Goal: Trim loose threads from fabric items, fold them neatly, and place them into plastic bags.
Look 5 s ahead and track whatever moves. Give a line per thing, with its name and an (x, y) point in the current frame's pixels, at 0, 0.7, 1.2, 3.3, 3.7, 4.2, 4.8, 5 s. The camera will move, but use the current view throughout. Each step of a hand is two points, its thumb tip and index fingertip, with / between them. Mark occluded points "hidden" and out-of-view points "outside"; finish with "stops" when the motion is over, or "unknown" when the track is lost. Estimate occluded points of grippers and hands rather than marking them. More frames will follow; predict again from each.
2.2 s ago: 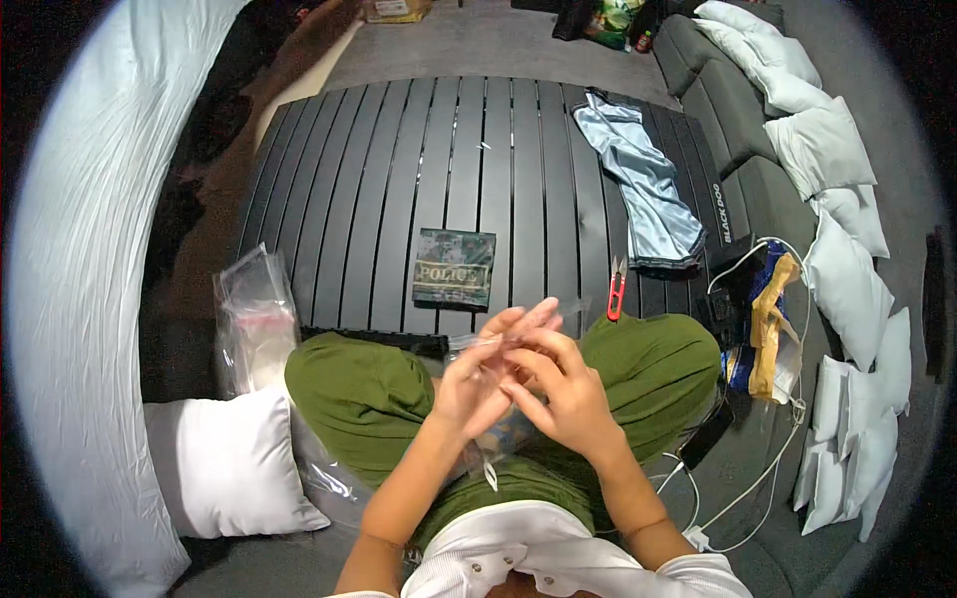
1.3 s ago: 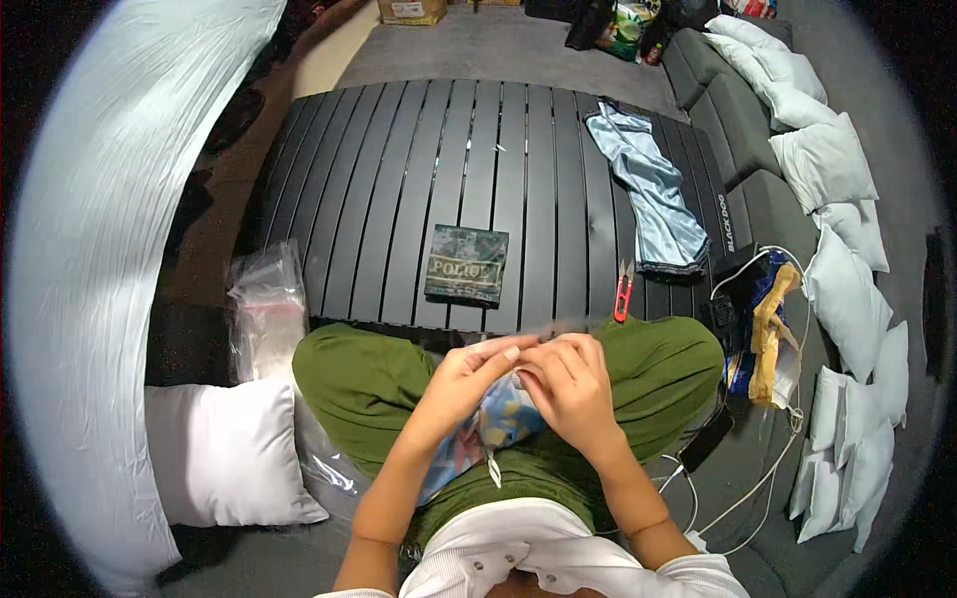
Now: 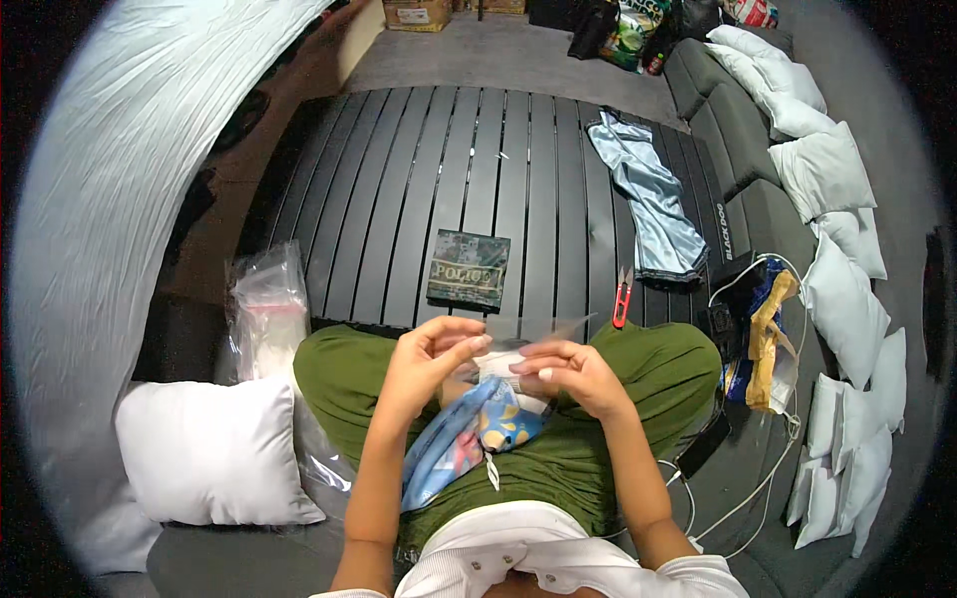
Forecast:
folded camouflage POLICE fabric: (468, 269) (468, 269) (468, 269) (505, 289) (527, 307) (542, 344) (554, 327) (556, 314)
clear plastic bag: (526, 348) (515, 355) (485, 332) (387, 265) (368, 222) (450, 226) (501, 284) (511, 284)
left hand: (479, 344)/(482, 336) (436, 330)/(427, 304) (462, 357)/(473, 325) (389, 249)/(369, 237) (364, 250)/(367, 242) (436, 257)/(444, 230) (489, 326)/(514, 294) (490, 334)/(517, 300)
right hand: (543, 376)/(528, 355) (514, 382)/(485, 335) (473, 391)/(451, 345) (525, 300)/(523, 299) (553, 315)/(537, 301) (569, 335)/(538, 330) (573, 320)/(542, 309) (574, 319)/(546, 301)

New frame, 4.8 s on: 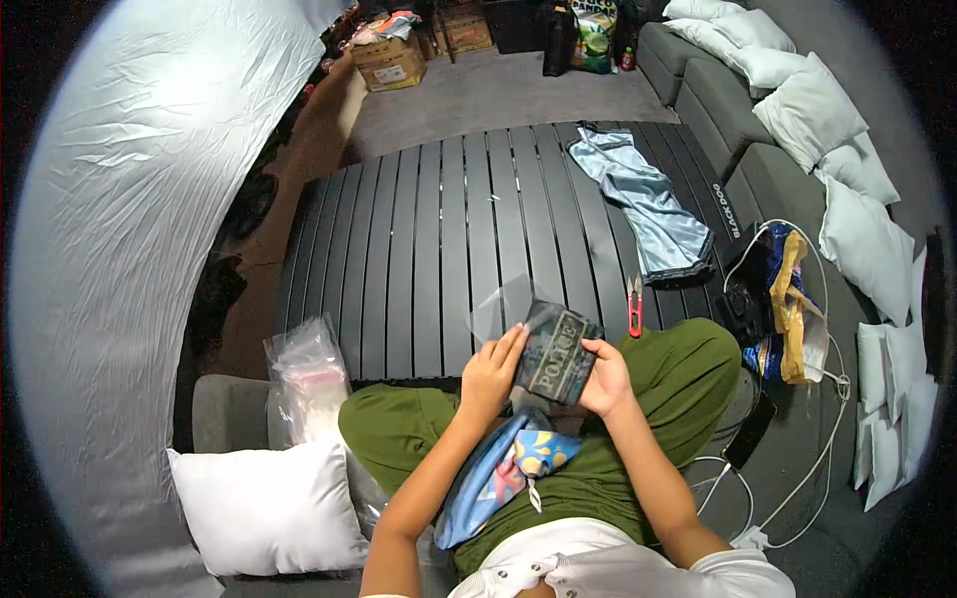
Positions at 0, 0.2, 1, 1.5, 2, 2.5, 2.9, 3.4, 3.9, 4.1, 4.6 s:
folded camouflage POLICE fabric: (558, 353) (560, 340) (548, 329) (554, 329) (548, 319) (520, 338) (482, 348) (498, 393) (518, 390) (522, 390) (504, 396)
clear plastic bag: (511, 321) (521, 319) (528, 321) (553, 324) (548, 319) (526, 335) (487, 349) (504, 392) (523, 382) (526, 383) (510, 391)
left hand: (508, 362)/(524, 329) (511, 369)/(528, 333) (533, 357)/(531, 326) (552, 366)/(559, 338) (524, 378)/(493, 343) (482, 349)/(509, 329) (447, 358)/(473, 339) (455, 369)/(473, 354) (482, 360)/(494, 340) (470, 359)/(485, 341) (489, 377)/(488, 352)
right hand: (586, 341)/(555, 336) (589, 339)/(559, 328) (571, 340)/(552, 323) (571, 345)/(566, 337) (575, 344)/(559, 325) (553, 363)/(530, 331) (569, 383)/(548, 361) (550, 394)/(535, 371) (563, 335)/(549, 332) (571, 329)/(555, 329) (503, 362)/(493, 342)

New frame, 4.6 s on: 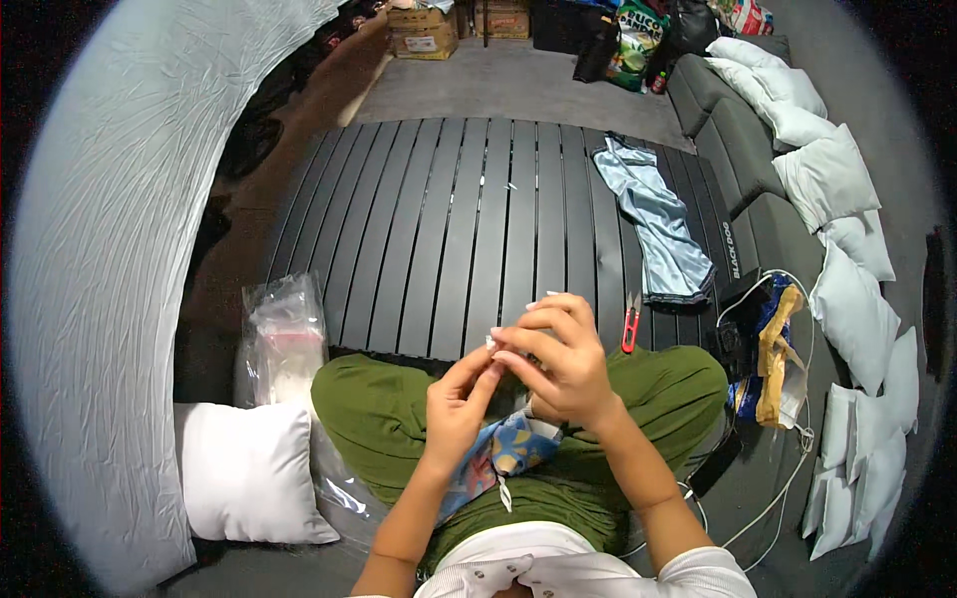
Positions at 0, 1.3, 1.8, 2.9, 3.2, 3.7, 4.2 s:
folded camouflage POLICE fabric: (513, 392) (406, 368) (501, 374) (501, 332) stops
clear plastic bag: (513, 387) (406, 365) (501, 369) (501, 324) stops
left hand: (491, 368)/(493, 342) (368, 356)/(372, 329) (442, 329)/(458, 311) (469, 279)/(471, 281) (466, 278)/(467, 280) (459, 288)/(458, 287) (457, 299)/(458, 293)
right hand: (512, 355)/(508, 333) (579, 278)/(592, 239) (562, 325)/(545, 299) (539, 281)/(535, 280) (542, 281)/(539, 279) (544, 292)/(543, 288) (545, 301)/(542, 297)

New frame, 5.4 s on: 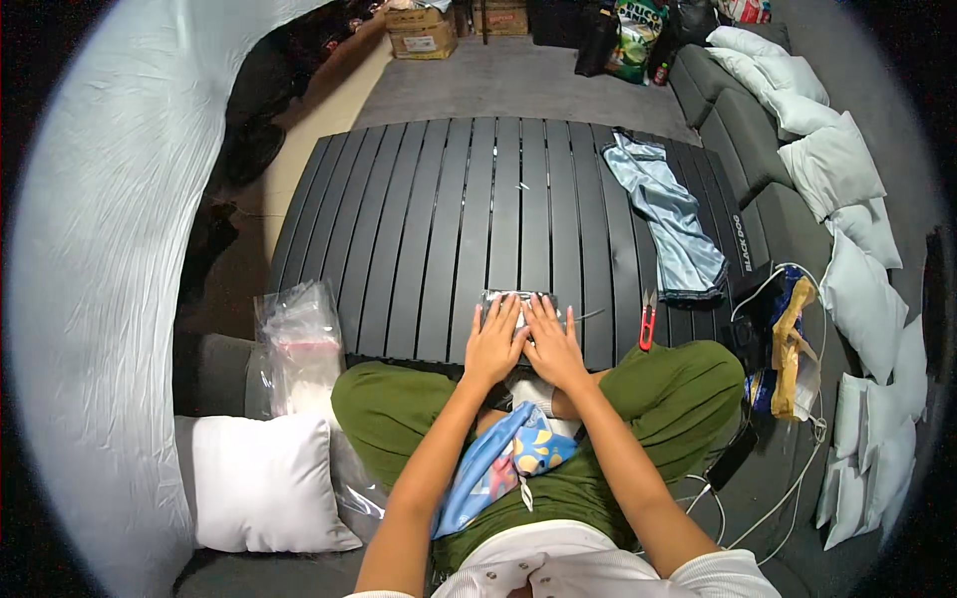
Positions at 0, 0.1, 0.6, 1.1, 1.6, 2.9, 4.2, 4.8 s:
folded camouflage POLICE fabric: (519, 318) (523, 319) (496, 319) (514, 293) (469, 303) (464, 294) (455, 202) (446, 124)
clear plastic bag: (519, 318) (523, 319) (496, 319) (514, 293) (469, 303) (464, 294) (455, 202) (446, 124)
left hand: (524, 330)/(515, 301) (522, 329)/(512, 301) (462, 309)/(442, 295) (470, 297)/(462, 272) (469, 346)/(449, 318) (467, 308)/(456, 283) (474, 246)/(466, 223) (451, 149)/(440, 131)
right hand: (524, 339)/(530, 304) (524, 342)/(535, 304) (568, 319)/(578, 295) (539, 290)/(541, 282) (528, 343)/(526, 313) (473, 308)/(470, 283) (478, 246)/(475, 220) (456, 166)/(462, 144)

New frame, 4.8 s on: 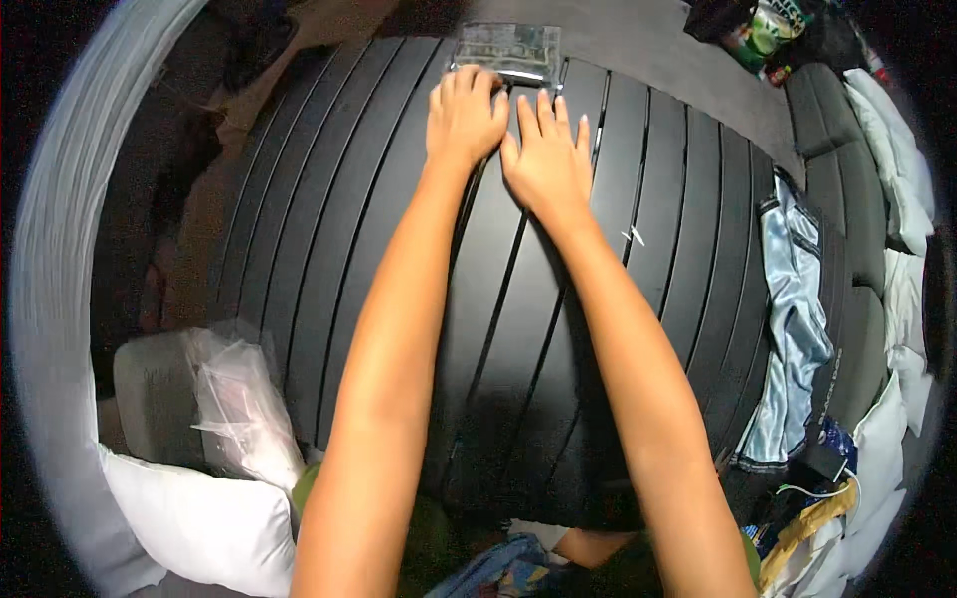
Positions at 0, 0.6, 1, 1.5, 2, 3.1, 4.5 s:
light blue arm sleeve with dark cuffs: (794, 311) (794, 311) (794, 311) (794, 311) (794, 311) (780, 325) (701, 568)
left hand: (506, 101)/(492, 63) (495, 189)/(474, 153) (534, 329)/(515, 283) (525, 309)/(513, 269) (499, 357)/(501, 320) (506, 400)/(509, 367) outside
right hand: (509, 138)/(528, 99) (504, 140)/(519, 106) (627, 181)/(619, 170) (771, 582)/(769, 572) (685, 583)/(699, 582) (737, 422)/(743, 407) outside

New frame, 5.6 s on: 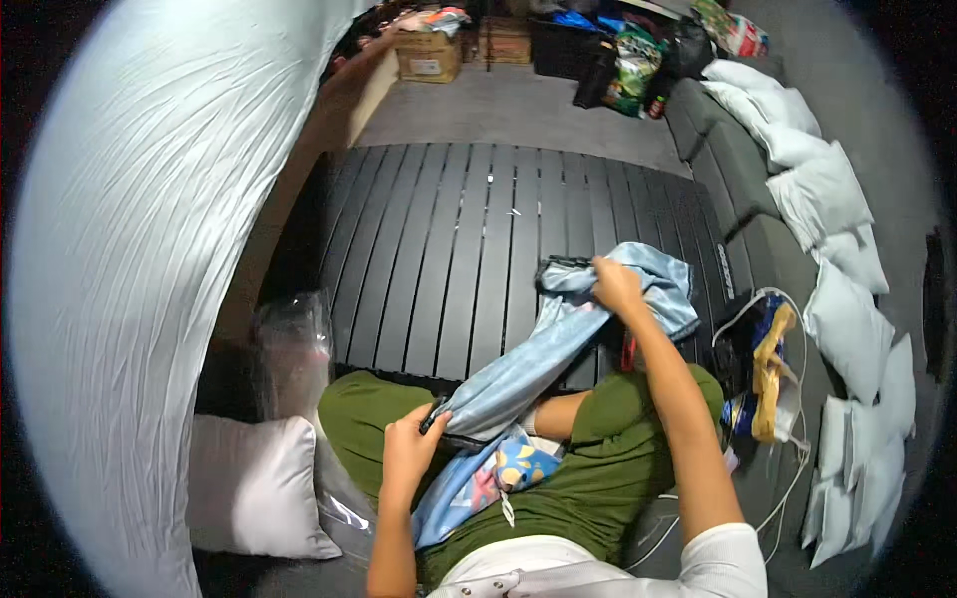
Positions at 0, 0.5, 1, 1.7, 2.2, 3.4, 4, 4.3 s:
light blue arm sleeve with dark cuffs: (531, 359) (549, 351) (543, 365) (463, 346) (448, 397) (511, 322) stops
light blue arm sleeve with dark cuffs: (665, 289) (672, 265) stops
left hand: (450, 417)/(439, 412) (462, 442)/(452, 428) (446, 429)/(443, 409) (291, 516)/(278, 475) outside/(296, 554) (423, 359)/(424, 345) (429, 376)/(428, 354) (428, 385)/(432, 369)
right hand: (603, 278)/(603, 265) (589, 244)/(594, 227) (562, 271)/(568, 262) (608, 152)/(591, 130) (582, 168)/(560, 146) (624, 324)/(642, 325) (622, 339)/(635, 347) (621, 340)/(630, 343)

